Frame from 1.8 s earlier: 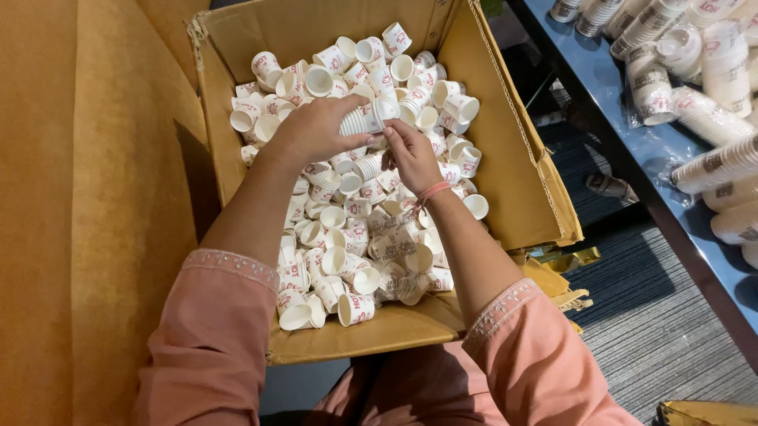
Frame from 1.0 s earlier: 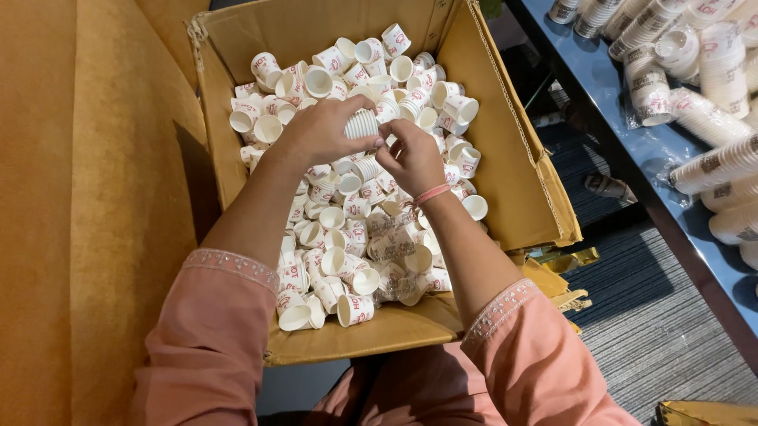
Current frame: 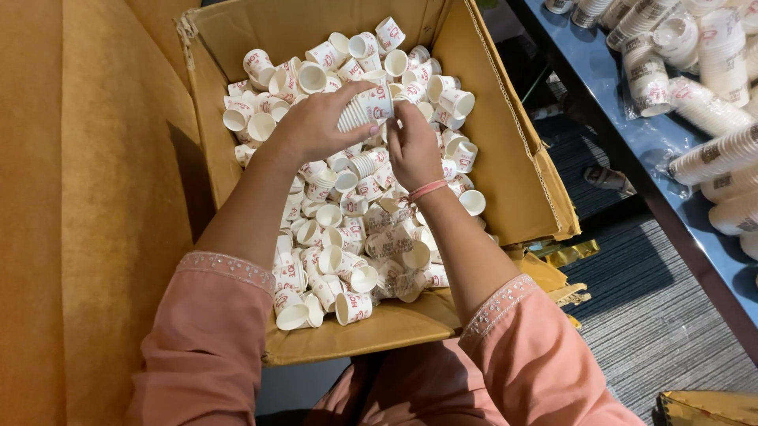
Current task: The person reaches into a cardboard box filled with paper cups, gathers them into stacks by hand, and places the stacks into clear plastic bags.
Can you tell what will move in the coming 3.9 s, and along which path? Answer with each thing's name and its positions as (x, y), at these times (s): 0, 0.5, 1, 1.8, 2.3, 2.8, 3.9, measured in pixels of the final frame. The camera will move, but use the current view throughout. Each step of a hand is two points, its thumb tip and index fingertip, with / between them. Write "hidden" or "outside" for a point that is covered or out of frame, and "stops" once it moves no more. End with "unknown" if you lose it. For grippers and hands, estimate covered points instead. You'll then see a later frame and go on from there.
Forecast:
stack of white paper cups: (358, 111) (342, 114) (344, 120) (352, 120) stops
white paper cup with red print: hidden (426, 142) (377, 113) hidden hidden hidden hidden
left hand: (376, 131)/(370, 84) (367, 128)/(351, 93) (371, 139)/(359, 102) (373, 141)/(365, 100) (373, 142)/(367, 101) (370, 143)/(364, 104) (373, 145)/(361, 106)
right hand: (394, 121)/(394, 111) (416, 161)/(422, 131) (388, 111)/(389, 89) (380, 125)/(374, 97) (380, 125)/(372, 101) (377, 127)/(371, 106) (419, 133)/(429, 96)

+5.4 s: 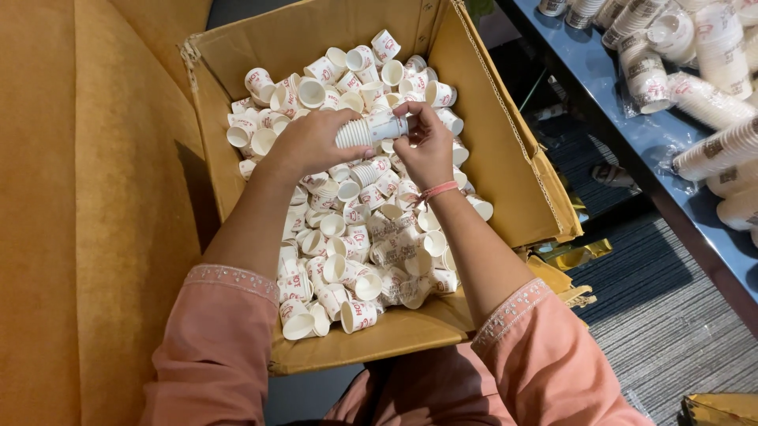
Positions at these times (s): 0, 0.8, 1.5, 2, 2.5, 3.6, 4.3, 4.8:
stack of white paper cups: (351, 135) (350, 132) (362, 151) (349, 138) (344, 144) (353, 145) stops
left hand: (371, 157)/(358, 118) (372, 151)/(369, 111) (375, 174)/(378, 135) (369, 158)/(367, 117) (359, 163)/(359, 122) (369, 165)/(367, 120) (358, 160)/(360, 116) (363, 163)/(370, 119)
right hand: (398, 139)/(397, 112) (409, 142)/(399, 114) (390, 144)/(387, 138) (409, 140)/(419, 129) (426, 141)/(419, 130) (401, 174)/(384, 156) (391, 136)/(376, 140) (381, 149)/(371, 144)

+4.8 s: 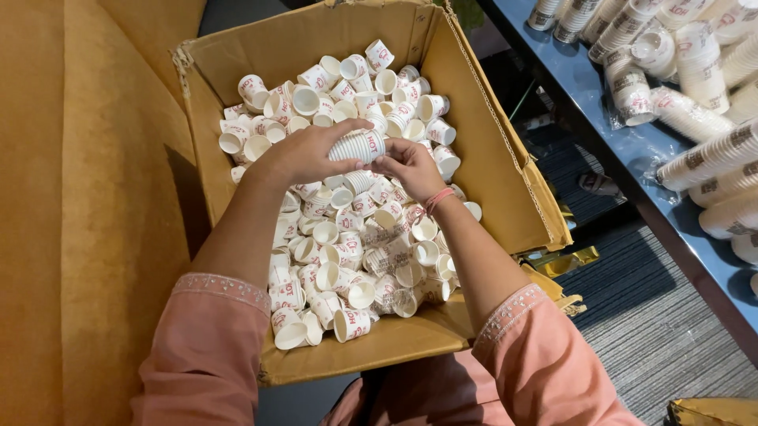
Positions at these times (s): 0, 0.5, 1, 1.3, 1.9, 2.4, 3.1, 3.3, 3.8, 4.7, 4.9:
stack of white paper cups: (351, 149) (352, 145) (352, 151) (353, 148) (349, 158) (375, 176) (353, 166) (352, 174) (359, 168) (366, 160) (369, 158)
left hand: (362, 169)/(369, 126) (361, 157)/(370, 125) (357, 170)/(361, 130) (368, 169)/(371, 125) (360, 182)/(362, 133) (374, 203)/(408, 150) (359, 194)/(364, 149) (356, 198)/(359, 154) (364, 195)/(368, 145) (373, 184)/(387, 137) (374, 183)/(389, 133)
right hand: (379, 157)/(370, 151) (380, 153)/(367, 147) (378, 160)/(377, 153) (380, 157)/(369, 144) (396, 202)/(390, 194) (396, 177)/(391, 134) (409, 195)/(411, 190) (413, 258)/(395, 236) (410, 147)/(409, 127) (399, 163)/(398, 128) (400, 163)/(400, 128)

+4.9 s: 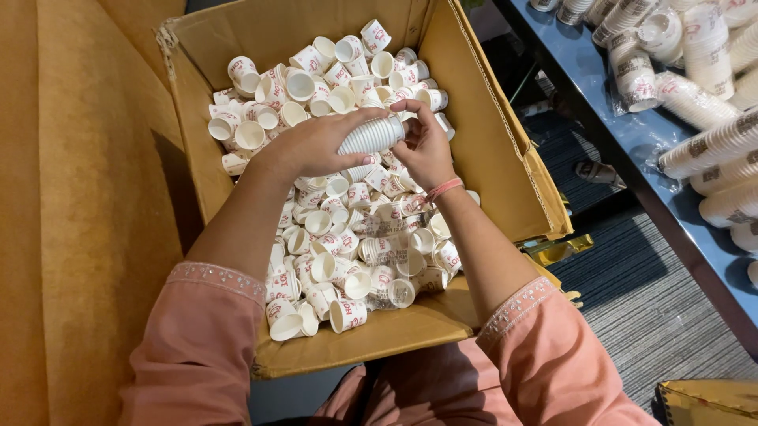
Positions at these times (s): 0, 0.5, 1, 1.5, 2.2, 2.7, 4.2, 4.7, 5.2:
stack of white paper cups: (362, 138) (352, 136) (348, 140) (357, 136) (354, 135) (349, 129) (340, 173) (359, 205) (362, 215)
cardboard box of paper cups: (355, 186) (355, 186) (355, 186) (355, 186) (355, 186) (355, 186) (339, 176) (341, 183) (337, 190)
white paper cup with red print: hidden hidden (388, 148) (391, 123) hidden hidden hidden hidden hidden
left hand: (369, 165)/(384, 112) (361, 162)/(370, 106) (354, 167)/(367, 112) (359, 165)/(373, 110) (359, 166)/(377, 107) (355, 159)/(361, 96) (346, 200)/(353, 146) (358, 230)/(374, 172) (367, 240)/(374, 175)
right hand: (395, 143)/(395, 107) (412, 134)/(419, 91) (394, 156)/(392, 152) (400, 134)/(395, 123) (386, 152)/(375, 121) (377, 210)/(342, 199) (399, 165)/(402, 145) (394, 199)/(401, 181) (401, 206)/(404, 187)

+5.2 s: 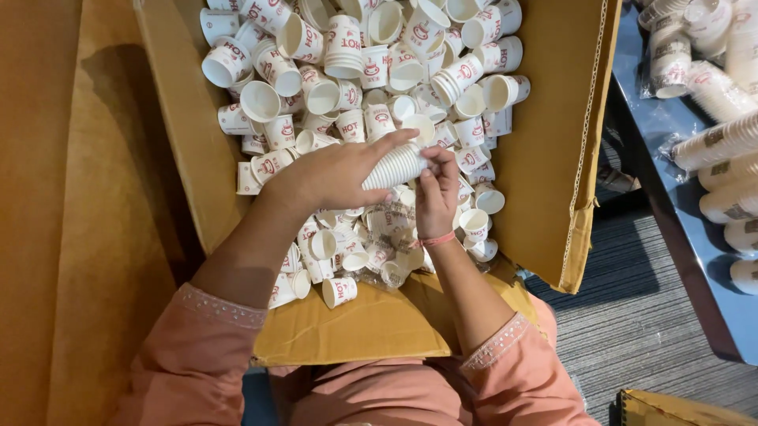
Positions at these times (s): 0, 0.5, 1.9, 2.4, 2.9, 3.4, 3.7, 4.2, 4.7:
stack of white paper cups: (386, 170) (362, 137) (321, 102) (317, 93) (310, 91) (320, 95) (326, 92) (388, 102) (399, 86)
clear printed plastic bag: hidden hidden hidden hidden hidden (459, 193) (458, 158) (479, 93) (459, 119)
cardboard box of paper cups: (379, 142) (373, 141) (361, 127) (372, 142) (361, 147) (356, 147) (362, 132) (366, 106) (366, 106)
left hand: (386, 200)/(413, 131) (364, 169)/(381, 102) (338, 132)/(333, 55) (329, 124)/(315, 53) (325, 124)/(313, 59) (334, 125)/(327, 53) (344, 120)/(339, 48) (403, 104)/(433, 25) (406, 88)/(445, 35)
right hand: (429, 171)/(438, 151) (397, 183)/(395, 166) (386, 160)/(405, 120) (461, 162)/(482, 144) (450, 172)/(479, 155) (457, 211)/(467, 182) (479, 151)/(494, 111) (463, 184)/(491, 128) (485, 170)/(478, 137)

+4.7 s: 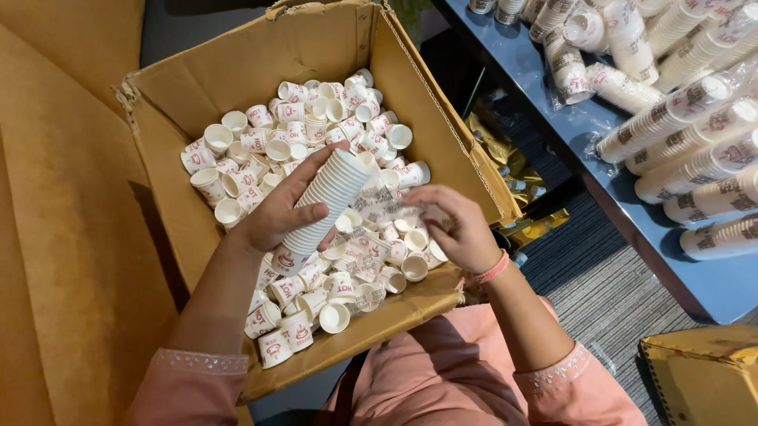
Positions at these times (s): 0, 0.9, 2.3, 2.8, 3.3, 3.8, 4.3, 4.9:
stack of white paper cups: (322, 207) (363, 217) (375, 219) (353, 207) (335, 199) (436, 185) (402, 238) (388, 250)
clear printed plastic bag: (385, 204) (410, 181) (422, 164) (452, 171) (363, 298) (472, 236) (446, 277) (428, 291)
left hand: (324, 214)/(345, 149) (380, 247)/(373, 187) (395, 219)/(372, 154) (348, 179)/(350, 127) (312, 174)/(292, 159) (363, 211)/(365, 193) (390, 207)/(420, 218) (389, 201)/(408, 234)
right hand: (424, 234)/(405, 213) (435, 186)/(435, 176) (434, 165)/(436, 159) (514, 143)/(518, 146) (376, 272)/(375, 266) (476, 182)/(477, 177) (425, 223)/(425, 213) (406, 254)/(409, 242)

